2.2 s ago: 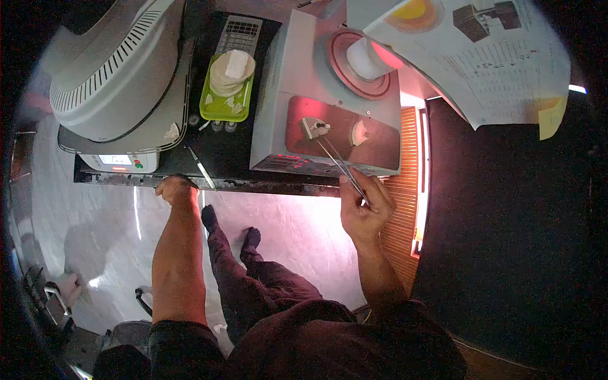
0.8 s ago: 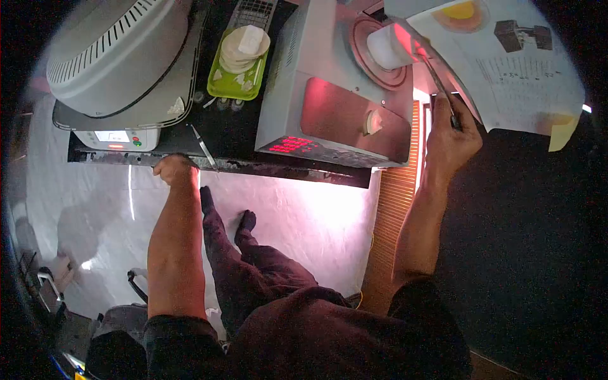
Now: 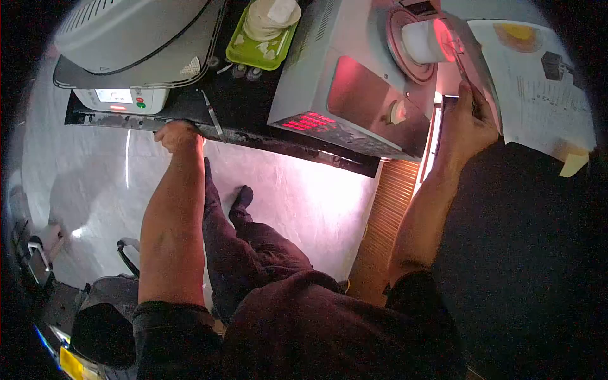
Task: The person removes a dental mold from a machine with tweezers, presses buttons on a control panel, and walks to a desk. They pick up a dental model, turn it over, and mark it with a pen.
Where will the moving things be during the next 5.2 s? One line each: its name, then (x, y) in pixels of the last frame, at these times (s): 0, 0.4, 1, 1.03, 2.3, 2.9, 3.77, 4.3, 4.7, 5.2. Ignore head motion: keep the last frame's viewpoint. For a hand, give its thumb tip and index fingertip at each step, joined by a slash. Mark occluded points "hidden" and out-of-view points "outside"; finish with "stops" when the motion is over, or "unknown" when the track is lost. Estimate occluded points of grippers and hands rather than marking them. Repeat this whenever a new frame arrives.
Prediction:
long metal tweezers: (465, 78) (467, 83) (471, 88) (473, 89) hidden hidden (338, 169) (336, 166) (333, 168) (291, 206)
left hand: (180, 128)/(167, 135) (187, 127)/(165, 134) (162, 128)/(172, 135) (161, 130)/(173, 135) (187, 118)/(160, 134) (174, 121)/(161, 126) (169, 123)/(169, 129) (164, 128)/(174, 129) (162, 128)/(177, 128) (160, 131)/(180, 127)
right hand: (462, 84)/(464, 84) (463, 93)/(465, 93) (468, 98)/(470, 97) (468, 103)/(470, 102) (362, 160)/(372, 140) (350, 157)/(368, 139) (329, 171)/(356, 147) (327, 169)/(354, 145) (324, 168)/(347, 142) (280, 202)/(281, 201)

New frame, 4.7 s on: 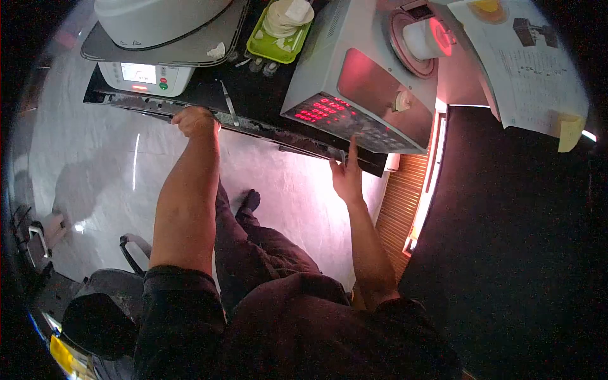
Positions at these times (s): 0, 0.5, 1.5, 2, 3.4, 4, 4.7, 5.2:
long metal tweezers: (342, 161) (300, 195) (263, 109) (249, 100) (247, 96) stops
left hand: (178, 117)/(191, 120) (175, 119)/(195, 119) (179, 123)/(192, 123) (185, 117)/(187, 126) (209, 118)/(182, 127) (141, 212)/(143, 216) (188, 238)/(191, 246) (176, 211)/(177, 215)
right hand: (333, 160)/(356, 136) (289, 191)/(291, 191) (266, 126)/(272, 122) (254, 113)/(261, 110) (320, 230)/(322, 227) (320, 237)/(319, 235) (340, 185)/(336, 184) (274, 249)/(255, 220)

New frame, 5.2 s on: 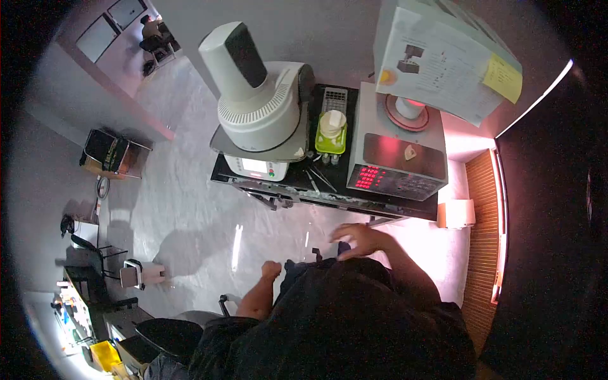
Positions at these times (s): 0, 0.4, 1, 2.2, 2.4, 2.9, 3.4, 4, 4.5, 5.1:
left hand: (279, 264)/(279, 268) (266, 228)/(266, 228) (222, 248)/(224, 249) (117, 200)/(119, 190) (109, 200)/(108, 192) (81, 198)/(79, 191) (76, 226)/(73, 226) (104, 286)/(107, 288) (99, 292)/(100, 294) (86, 309)/(86, 312)
right hand: (341, 262)/(329, 243) (220, 304)/(194, 295) (187, 293)/(169, 296) (118, 212)/(119, 210) (113, 213)/(114, 212) (89, 231)/(90, 232) (80, 240)/(81, 241) (73, 246)/(74, 247) (72, 280)/(73, 281) (84, 302)/(82, 302)

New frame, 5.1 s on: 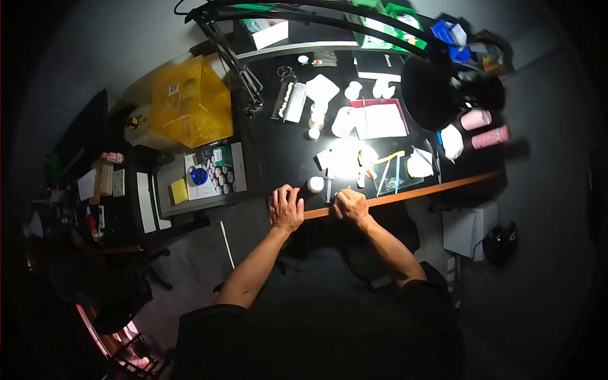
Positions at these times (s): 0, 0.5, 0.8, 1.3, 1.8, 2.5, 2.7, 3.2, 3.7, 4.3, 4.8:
black padded chair: (388, 231) hidden hidden hidden hidden (343, 222) (345, 219) (344, 223) hidden hidden hidden
left hand: (302, 200)/(298, 189) (284, 190)/(265, 182) (273, 187)/(260, 190) (274, 188)/(261, 193) (271, 193)/(256, 194) (353, 229)/(352, 230) (346, 219)/(341, 214) (335, 223)/(333, 222) (313, 257)/(307, 256) (325, 263)/(324, 262) (324, 210)/(320, 211)
right hand: (333, 203)/(338, 199) (337, 206)/(338, 200) (338, 207)/(336, 202) (339, 213)/(343, 210) (395, 228)/(392, 223) (404, 205)/(402, 202) (405, 206)/(403, 204) (405, 207)/(403, 204) (401, 210)/(400, 206) (399, 215)/(397, 210) (400, 221)/(398, 219)

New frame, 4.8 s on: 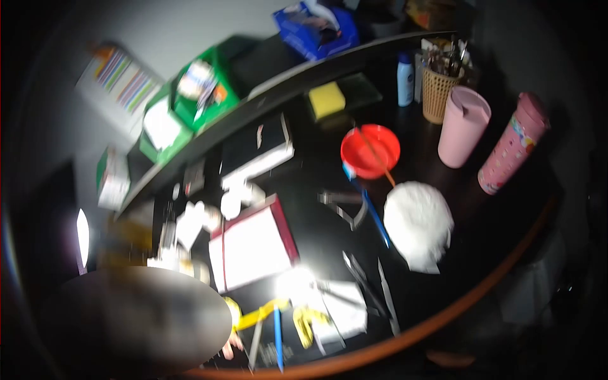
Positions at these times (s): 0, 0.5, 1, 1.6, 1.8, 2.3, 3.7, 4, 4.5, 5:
left hand: (287, 346)/(288, 346) (286, 329)/(285, 329) (297, 359)/(292, 356) (270, 351)/(265, 349) (304, 374)/(304, 366) outside outside (227, 372)/(222, 372) (207, 331)/(204, 326) (216, 314)/(206, 304)
right hand: (414, 335)/(413, 331) (421, 346)/(420, 344) (409, 326)/(410, 324) (405, 304)/(406, 300) (371, 347)/(370, 341) outside outside/(327, 379) (314, 336)/(315, 323) (312, 318)/(295, 307) (313, 320)/(302, 310)

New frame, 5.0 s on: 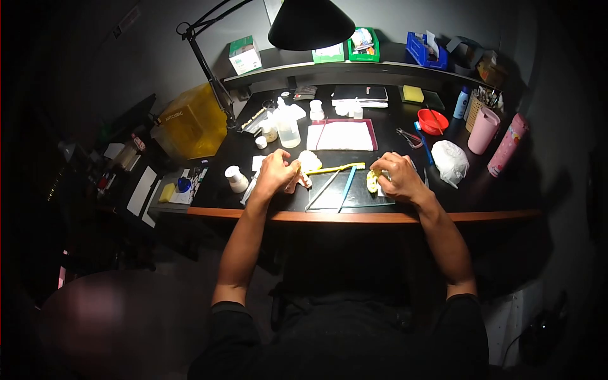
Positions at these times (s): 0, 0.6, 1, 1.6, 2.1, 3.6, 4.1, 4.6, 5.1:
pale yellow full dental model: (309, 161) (302, 154) (323, 135) (347, 137) (347, 140) (349, 138) stops
yellow horseshoe-shaped dental model: (373, 180) (385, 163) (373, 146) (368, 139) (371, 144) (360, 134) stops
left hand: (298, 162)/(286, 158) (295, 152)/(291, 151) (319, 128)/(318, 127) (343, 138)/(346, 129) (340, 144)/(342, 133) (353, 150)/(349, 131) stops
right hand: (381, 177)/(375, 171) (393, 155)/(384, 146) (377, 139)/(377, 136) (370, 130)/(370, 127) (377, 134)/(370, 134) (355, 150)/(359, 125) stops

